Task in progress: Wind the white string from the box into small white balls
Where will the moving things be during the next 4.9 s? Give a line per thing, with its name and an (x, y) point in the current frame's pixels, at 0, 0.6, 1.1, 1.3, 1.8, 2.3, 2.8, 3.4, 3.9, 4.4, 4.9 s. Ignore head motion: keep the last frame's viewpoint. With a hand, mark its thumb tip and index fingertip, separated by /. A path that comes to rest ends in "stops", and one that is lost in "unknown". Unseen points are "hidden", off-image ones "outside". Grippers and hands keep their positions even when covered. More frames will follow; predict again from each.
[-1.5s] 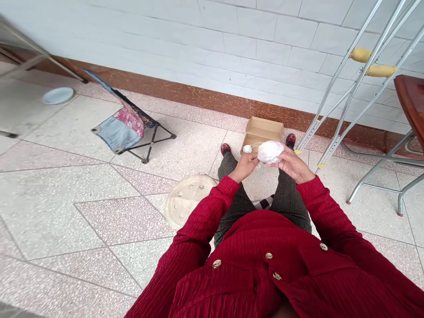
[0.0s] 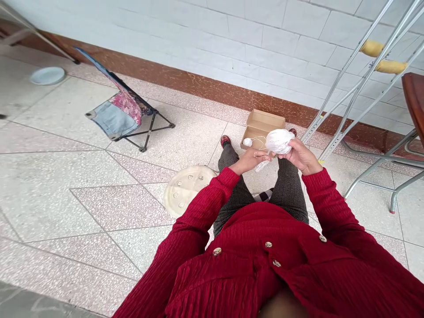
white string ball: (279, 141) (281, 133) (267, 162) (271, 162) (272, 159) (279, 147) (267, 168) (273, 147) (274, 153) (267, 163) (268, 153)
left hand: (271, 157)/(271, 159) (269, 157)/(269, 163) (264, 153)/(263, 159) (266, 151)/(266, 158) (266, 161)/(264, 168) (268, 164)/(266, 172) (266, 163)/(263, 168) (269, 170)/(266, 177) (266, 166)/(262, 174) (262, 155)/(263, 161) (267, 167)/(268, 161)
right hand: (285, 141)/(278, 135) (285, 133)/(284, 127) (270, 164)/(268, 155) (277, 165)/(270, 155) (271, 162)/(274, 155) (283, 148)/(280, 144) (268, 170)/(267, 163) (277, 147)/(275, 144) (274, 154)/(277, 151) (275, 163)/(267, 159) (274, 149)/(267, 150)

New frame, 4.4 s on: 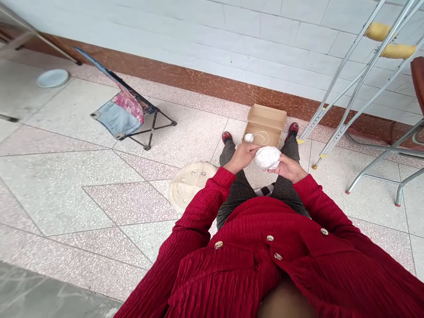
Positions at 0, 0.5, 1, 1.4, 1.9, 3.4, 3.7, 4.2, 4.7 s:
white string ball: (268, 158) (268, 148) (263, 142) (260, 135) (255, 144) (273, 143) stops
small white string ball: hidden hidden hidden hidden hidden (282, 155) (281, 149) (281, 163) (275, 150)
left hand: (261, 150)/(263, 155) (266, 161)/(267, 156) (263, 148)/(267, 144) (258, 140)/(262, 137) (255, 142)/(259, 149) (280, 151)/(281, 154) (278, 145)/(278, 149) (276, 156)/(277, 160) (275, 164)/(274, 173)
right hand: (274, 157)/(266, 153) (273, 143)/(266, 144) (273, 145)/(271, 135) (260, 159)/(258, 158) (269, 170)/(266, 176) (284, 152)/(278, 157) (283, 151)/(278, 154) (287, 172)/(276, 168) (274, 155)/(268, 147)

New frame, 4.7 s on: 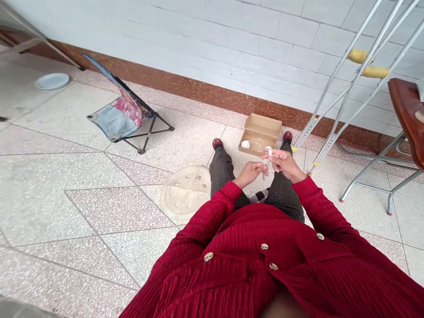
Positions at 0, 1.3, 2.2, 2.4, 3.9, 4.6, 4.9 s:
small white string ball: (270, 153) (264, 162) (264, 159) (262, 167) (268, 155) (266, 165) (265, 164)
left hand: (269, 167)/(269, 175) (261, 167)/(259, 175) (262, 167)/(259, 175) (260, 164)/(258, 170) (263, 173)/(260, 181) (261, 165)/(260, 171) (263, 158)/(260, 166)
right hand: (269, 157)/(263, 150) (266, 171)/(260, 156) (264, 177)/(260, 155) (264, 183)/(257, 165) (268, 173)/(264, 152) (267, 183)/(261, 161) (270, 183)/(259, 163)

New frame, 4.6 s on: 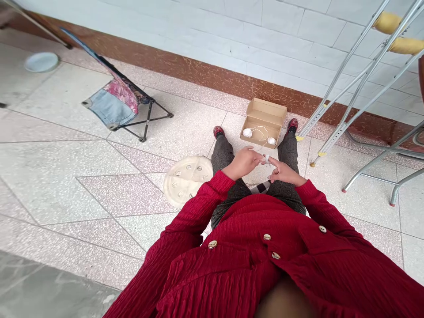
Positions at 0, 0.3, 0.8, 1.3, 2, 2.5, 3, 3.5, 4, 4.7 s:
small white string ball: (267, 159) (267, 160) (265, 161) (270, 149) (269, 154) (261, 163) (269, 143) (265, 158) (265, 150) (267, 157)
left hand: (262, 160)/(260, 166) (264, 153)/(261, 161) (260, 163)/(257, 170) (265, 164)/(260, 173) (263, 164)/(260, 171) (258, 155)/(257, 161) (263, 165)/(259, 174) (260, 152)/(258, 160) (258, 159)/(255, 167) (263, 157)/(264, 155)
right hand: (268, 179)/(262, 155) (271, 181)/(260, 159) (267, 178)/(260, 159) (269, 172)/(265, 146) (274, 173)/(263, 151) (267, 183)/(255, 164) (266, 168)/(263, 142) (269, 175)/(258, 159) (264, 173)/(259, 147) (269, 170)/(262, 159)

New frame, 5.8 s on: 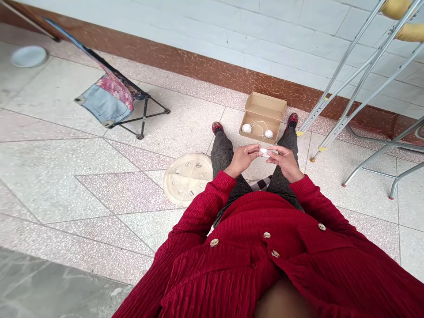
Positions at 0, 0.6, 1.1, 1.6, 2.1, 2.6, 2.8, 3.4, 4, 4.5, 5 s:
small white string ball: (264, 152) (265, 155) (265, 158) (270, 147) (265, 153) (264, 156) (264, 153) (260, 159) (262, 161) (270, 150) (264, 165)
left hand: (265, 153)/(263, 152) (263, 155)/(263, 153) (261, 149)/(257, 155) (271, 154)/(271, 158) (263, 158)/(263, 162) (259, 155)/(262, 161) (260, 155)/(260, 164) (258, 153)/(259, 158) (262, 155)/(260, 163) (268, 161)/(266, 170) (264, 157)/(262, 164)
right hand: (268, 152)/(268, 150) (267, 155)/(269, 153) (267, 158)/(269, 157) (273, 148)/(274, 145) (269, 153)/(267, 154) (269, 158)/(269, 156) (268, 156)/(269, 155) (264, 158)/(265, 159) (264, 164)/(265, 161) (272, 153)/(273, 151) (267, 168)/(268, 165)

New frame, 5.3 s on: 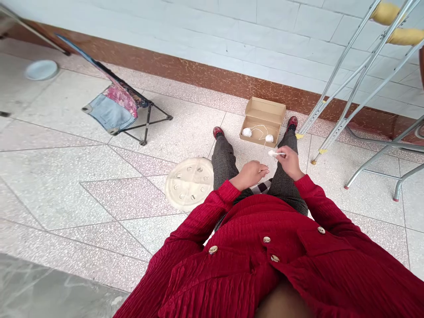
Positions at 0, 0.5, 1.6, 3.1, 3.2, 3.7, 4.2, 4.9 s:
small white string ball: (272, 153) (275, 148) (267, 161) (266, 163) (266, 163) (266, 163) (270, 157) (265, 167)
left hand: (269, 171)/(265, 178) (269, 172)/(264, 179) (262, 155)/(264, 160) (266, 159)/(266, 166) (265, 159)/(265, 166) (265, 159)/(266, 165) (261, 163)/(255, 171) (267, 157)/(264, 163)
right hand: (273, 155)/(275, 156) (276, 152)/(279, 151) (265, 162)/(268, 162) (266, 171)/(263, 156) (267, 172)/(263, 156) (265, 169)/(265, 159) (270, 162)/(270, 156) (264, 171)/(265, 169)

